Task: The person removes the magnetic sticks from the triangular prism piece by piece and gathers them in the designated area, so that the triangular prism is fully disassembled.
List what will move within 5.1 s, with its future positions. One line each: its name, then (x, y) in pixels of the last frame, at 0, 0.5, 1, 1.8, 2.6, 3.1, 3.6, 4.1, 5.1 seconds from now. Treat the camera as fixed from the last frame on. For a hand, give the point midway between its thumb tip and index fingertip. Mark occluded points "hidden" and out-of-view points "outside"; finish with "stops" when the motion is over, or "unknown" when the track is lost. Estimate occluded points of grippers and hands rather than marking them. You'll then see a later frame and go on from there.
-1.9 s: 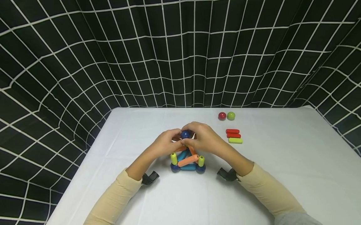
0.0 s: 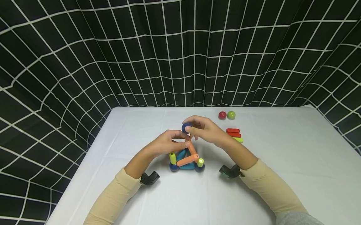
dark blue magnetic ball: (186, 128) (196, 119) (210, 112) (212, 114) stops
right hand: (188, 127) (199, 120) (212, 113) (214, 114) (217, 114) (217, 114) (217, 113) (215, 114) (214, 116)

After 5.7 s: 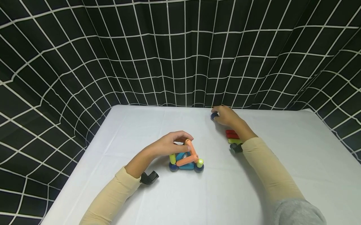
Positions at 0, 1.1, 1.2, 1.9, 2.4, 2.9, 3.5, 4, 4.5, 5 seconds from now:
short yellow-green magnetic stick: (200, 162) (200, 162) (200, 162) (200, 162) (201, 161) (208, 164) (206, 166) (211, 161) (230, 151) (234, 149)
long orange magnetic stick: (186, 161) (186, 161) (186, 161) (186, 161) (189, 159) (194, 164) (192, 170) stops
left hand: (196, 144) (196, 144) (196, 144) (186, 137) (194, 163) (198, 167) stops
right hand: (218, 115) (215, 115) (215, 115) (205, 135) (203, 163) (211, 166) (210, 169) (210, 164) (229, 155) (238, 151)

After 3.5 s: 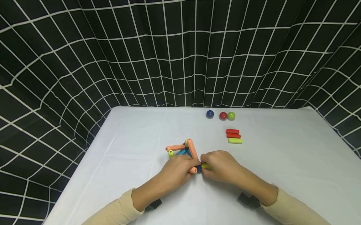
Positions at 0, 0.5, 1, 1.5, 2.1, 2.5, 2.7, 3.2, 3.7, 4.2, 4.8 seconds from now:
short yellow-green magnetic stick: (206, 166) (210, 161) (229, 150) (233, 149) (234, 145) stops
left hand: (200, 168) (200, 168) (199, 168) (198, 168) (199, 168) (199, 168) (196, 169) (180, 176) (176, 166) stops
right hand: (210, 168) (210, 163) (228, 154) (238, 151) (241, 147) (241, 145) (241, 145) (222, 153) (195, 177) (201, 171) (200, 175)

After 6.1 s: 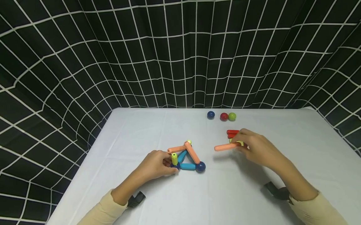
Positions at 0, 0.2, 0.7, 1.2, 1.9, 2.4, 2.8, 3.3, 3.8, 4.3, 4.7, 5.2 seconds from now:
long orange magnetic stick: (226, 147) (240, 137) (260, 132) stops
long orange magnetic stick: (192, 153) (192, 153) (192, 153) (192, 153) (192, 153) (192, 153) (192, 153) (192, 154) (199, 158) (205, 162) (203, 168) (200, 169)
left hand: (178, 169) (178, 169) (178, 169) (179, 169) (179, 169) (179, 166) (180, 159) (181, 161) (187, 154) (191, 161) (194, 169) (193, 170)
right hand: (239, 147) (252, 138) (272, 135) (275, 134) (273, 134) (243, 134) (210, 145) (188, 148) (198, 154) (210, 164) (203, 172) (200, 173)

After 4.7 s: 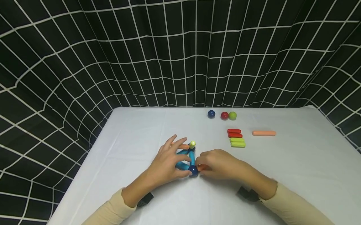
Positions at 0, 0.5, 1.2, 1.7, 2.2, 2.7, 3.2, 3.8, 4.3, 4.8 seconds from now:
long orange magnetic stick: (202, 167) (200, 168) (204, 165) (209, 167) (224, 166) (233, 164) (263, 140) (260, 138) (260, 137) (267, 138)
right hand: (203, 171) (200, 172) (201, 172) (207, 171) (221, 172) (235, 168) (262, 143) (265, 140) (265, 139) (231, 138)

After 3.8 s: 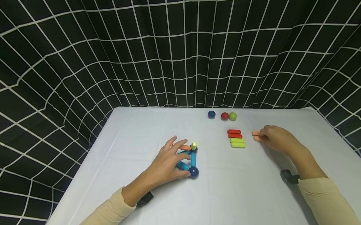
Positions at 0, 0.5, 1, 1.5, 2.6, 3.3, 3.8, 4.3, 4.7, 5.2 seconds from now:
long orange magnetic stick: (260, 138) (260, 138) (267, 139) stops
short yellow-green magnetic stick: (194, 146) (194, 146) (194, 146) (194, 147) (201, 147) (209, 149) (224, 151) (230, 156) (237, 157) (238, 157)
right hand: (264, 140) (265, 140) (231, 138) (196, 149) (201, 149) (208, 152) (223, 154) (232, 160) (237, 160) (243, 159)

